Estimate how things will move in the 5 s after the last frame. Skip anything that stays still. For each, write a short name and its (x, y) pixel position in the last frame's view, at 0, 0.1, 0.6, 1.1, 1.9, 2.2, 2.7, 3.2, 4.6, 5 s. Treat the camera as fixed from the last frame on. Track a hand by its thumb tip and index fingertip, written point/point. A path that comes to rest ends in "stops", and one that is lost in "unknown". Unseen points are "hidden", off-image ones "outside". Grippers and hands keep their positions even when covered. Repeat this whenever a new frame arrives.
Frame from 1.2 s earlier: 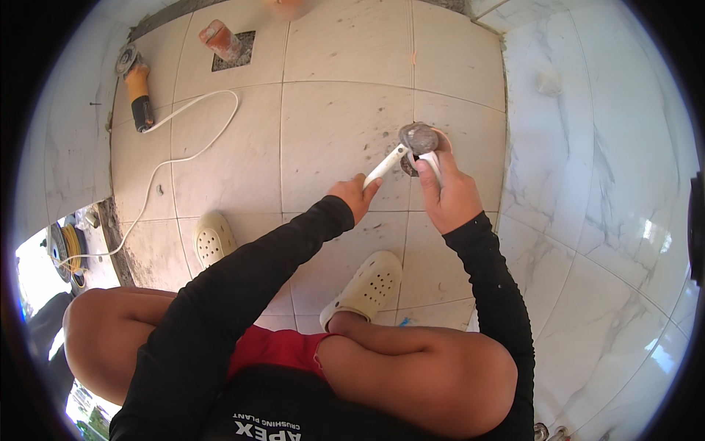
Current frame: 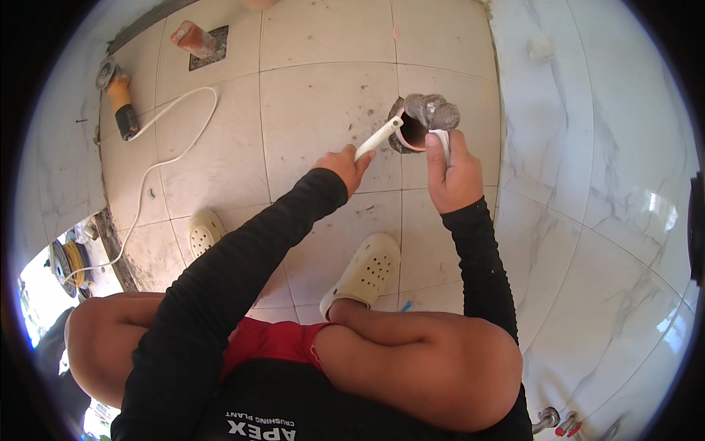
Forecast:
hammer with white handle: (436, 121) (438, 124) (437, 125) (426, 125) (429, 100) (417, 114) (426, 118) (425, 115) (431, 124) (431, 129)
white-handled chisel tool: (378, 137) (379, 133) (372, 123) stops
left hand: (371, 154)/(348, 163) (371, 151)/(346, 160) (366, 142)/(344, 155) stops
right hand: (434, 139)/(439, 133) (426, 139)/(435, 135) (433, 140)/(439, 137) (424, 139)/(429, 144) (423, 117)/(435, 115) (411, 129)/(423, 134) (421, 132)/(430, 139) (422, 129)/(430, 136) (425, 136)/(434, 140) (428, 141)/(434, 138)

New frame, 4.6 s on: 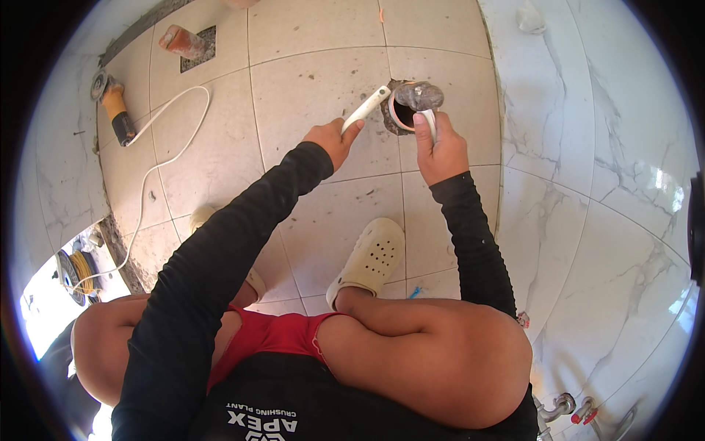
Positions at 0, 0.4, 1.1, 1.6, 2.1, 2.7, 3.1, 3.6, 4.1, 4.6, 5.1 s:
hammer with white handle: (423, 105) (423, 109) (411, 95) (420, 100) (415, 103) (409, 107) (434, 109) (428, 113) (410, 111) (426, 117) (420, 114)
white-handled chisel tool: (367, 107) (367, 111) (368, 114) (366, 108) (366, 114) (369, 117) (367, 116) (366, 120) stops
left hand: (362, 121)/(338, 141) (362, 125)/(336, 145) (361, 131)/(335, 146) (361, 125)/(339, 143) (361, 129)/(336, 146) (364, 128)/(339, 142) (362, 131)/(336, 147) (360, 134)/(334, 150) (365, 131)/(339, 144) (358, 136)/(331, 152) (359, 137)/(332, 152)
right hand: (418, 117)/(428, 121) (421, 121)/(428, 119) (403, 113)/(418, 114) (415, 113)/(427, 124) unknown

